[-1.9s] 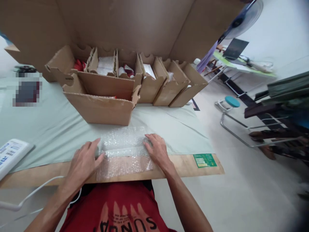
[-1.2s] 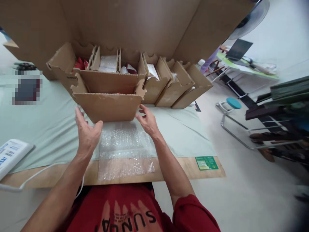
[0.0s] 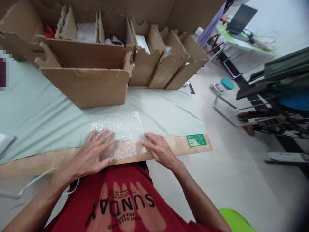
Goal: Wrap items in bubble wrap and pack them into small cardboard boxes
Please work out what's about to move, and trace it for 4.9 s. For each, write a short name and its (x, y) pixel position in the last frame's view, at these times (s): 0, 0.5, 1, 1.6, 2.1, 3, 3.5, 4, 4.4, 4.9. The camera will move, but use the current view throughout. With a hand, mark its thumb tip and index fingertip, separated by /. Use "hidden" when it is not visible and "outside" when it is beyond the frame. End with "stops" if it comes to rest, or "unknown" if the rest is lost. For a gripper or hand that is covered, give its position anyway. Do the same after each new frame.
clear bubble wrap sheet: (120, 136) (118, 131) (118, 131) (121, 141) (113, 132) (114, 129) (113, 131) (114, 128) (114, 127) (149, 41)
cardboard box with red and white snack packets: (89, 77) (89, 77) (89, 77) (89, 77) (89, 77) (89, 77) (89, 77) (89, 77) (89, 77) (94, 68)
left hand: (111, 157)/(117, 140) (96, 143)/(98, 143) (99, 129)/(93, 122) (107, 128)/(109, 115) (108, 150)/(113, 148) (110, 147)/(113, 141) (105, 139)/(107, 136) (105, 135)/(102, 127) (113, 127)/(115, 124) (78, 86)/(81, 78)
right hand: (150, 146)/(141, 143) (144, 132)/(140, 133) (137, 126)/(140, 118) (132, 147)/(137, 130) (137, 143)/(137, 132) (123, 134)/(123, 122) (123, 135)/(119, 130) (120, 129)/(115, 126) (120, 130)/(119, 121) (150, 49)/(148, 43)

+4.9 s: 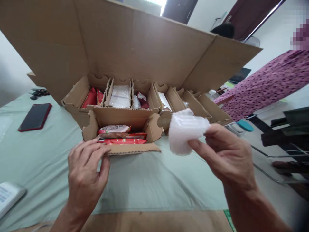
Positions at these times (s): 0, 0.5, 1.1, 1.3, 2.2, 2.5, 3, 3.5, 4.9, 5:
clear bubble wrap sheet: (186, 133) (101, 124) hidden hidden hidden hidden hidden hidden hidden hidden
cardboard box with red and white snack packets: (123, 134) (119, 136) (120, 135) (122, 137) (154, 149) (103, 165) (15, 177) (7, 155) (43, 117) (42, 115)
left hand: (104, 152)/(110, 147) (104, 156)/(111, 152) (102, 158)/(76, 137) (103, 146)/(91, 128) unknown
right hand: (186, 138)/(183, 131) (135, 128)/(137, 132) (157, 126)/(154, 125) (153, 144)/(153, 129) (182, 189)/(178, 162) (150, 198)/(150, 149) (73, 155)/(64, 124) (54, 124)/(59, 105) (81, 111)/(84, 106) (66, 112)/(65, 104)

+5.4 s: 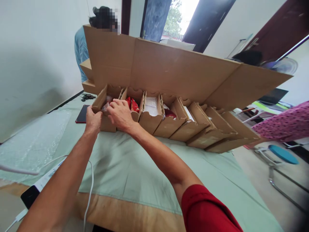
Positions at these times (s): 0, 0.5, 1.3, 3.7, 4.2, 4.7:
folded bubble wrap piece: hidden hidden hidden (263, 134) (174, 191) (167, 188)
folded bubble wrap piece: hidden hidden (211, 122) (211, 122) (211, 123) (242, 103)
left hand: (102, 114)/(97, 106) (100, 115)/(97, 109) (123, 138)/(115, 123) (166, 175)/(163, 172) (172, 175)/(164, 175) (158, 180)/(158, 179)
right hand: (110, 114)/(109, 111) (128, 116)/(125, 118) (136, 135)/(132, 133) (277, 140)/(264, 139) (225, 126)/(216, 123) (251, 116)/(250, 113)

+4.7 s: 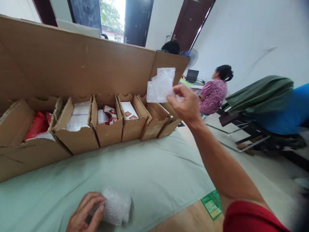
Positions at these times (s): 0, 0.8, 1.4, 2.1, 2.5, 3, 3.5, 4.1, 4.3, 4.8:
folded bubble wrap piece: (116, 208) (109, 219) outside (97, 224) outside (86, 230) outside outside outside (74, 217)
folded bubble wrap piece: (101, 117) (101, 117) (101, 117) (105, 112) (107, 108) hidden hidden hidden hidden hidden
folded bubble wrap piece: (79, 117) (79, 117) (79, 117) (79, 117) (79, 117) (76, 116) (50, 222) outside hidden hidden
folded bubble wrap piece: (43, 136) (43, 136) (43, 136) (43, 136) (43, 136) (43, 136) (43, 136) (0, 119) outside hidden
left hand: (102, 206)/(104, 204) (97, 206)/(94, 185) (82, 227)/(87, 225) (85, 222)/(81, 197) (74, 225)/(83, 216) (70, 226)/(65, 191) outside outside/(38, 228) outside (57, 230)/(40, 201)
right hand: (166, 97)/(166, 94) (129, 123)/(128, 127) (141, 109)/(138, 113) unknown

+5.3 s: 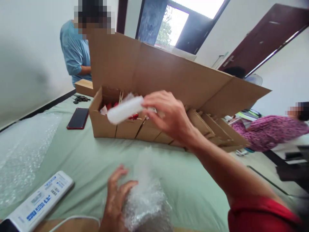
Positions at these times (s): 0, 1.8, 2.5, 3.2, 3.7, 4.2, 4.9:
cardboard box with Super Meal carton: (233, 137) (233, 137) (233, 137) (233, 137) (233, 137) (233, 137) (233, 150)
folded bubble wrap piece: (146, 205) (64, 144) (50, 137) (46, 139) (54, 137) stops
folded bubble wrap piece: hidden hidden (108, 141) (88, 147) (78, 150) (83, 154) (83, 154)
left hand: (137, 204)/(135, 184) (55, 140)/(25, 135) (35, 136)/(6, 139) (31, 144)/(15, 135) (54, 141)/(34, 132) (143, 207)/(142, 187) (136, 210)/(141, 194)
right hand: (140, 109)/(136, 107) (84, 151)/(86, 146) (111, 136)/(108, 135) (60, 152)/(58, 137) (77, 170)/(75, 157) (174, 208)/(173, 201) (246, 151)/(249, 157)

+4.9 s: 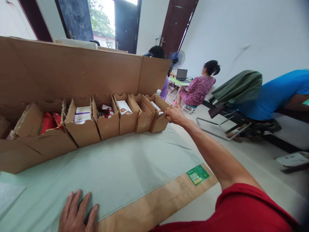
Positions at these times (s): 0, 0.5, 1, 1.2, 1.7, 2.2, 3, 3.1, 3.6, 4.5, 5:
cardboard box with Super Meal carton: (159, 115) (157, 141) (121, 150) (120, 152) (122, 150) (125, 146) (108, 136) (108, 136) (106, 135) stops
folded bubble wrap piece: (10, 197) (10, 197) (10, 197) (10, 197) (10, 197) (10, 197) (10, 197) (10, 197) (10, 197) (100, 191) (116, 181)
left hand: (91, 210)/(94, 193) (99, 208)/(90, 191) (117, 175)/(103, 162) (115, 173)/(105, 165) (114, 172)/(106, 167) (109, 169)/(105, 160) (90, 159)/(88, 149) (90, 159)/(88, 148) (84, 208)/(87, 190) (66, 225)/(78, 191) (100, 195)/(101, 196)
right hand: (164, 112)/(166, 116) (144, 141)/(145, 146) (153, 109)/(154, 111) (152, 112)/(153, 114) (150, 106)/(151, 112) (154, 133)/(149, 130) (128, 144)/(126, 142) (128, 144)/(126, 143) (103, 184)/(100, 186) (96, 191)/(93, 183) (136, 157)/(130, 153)

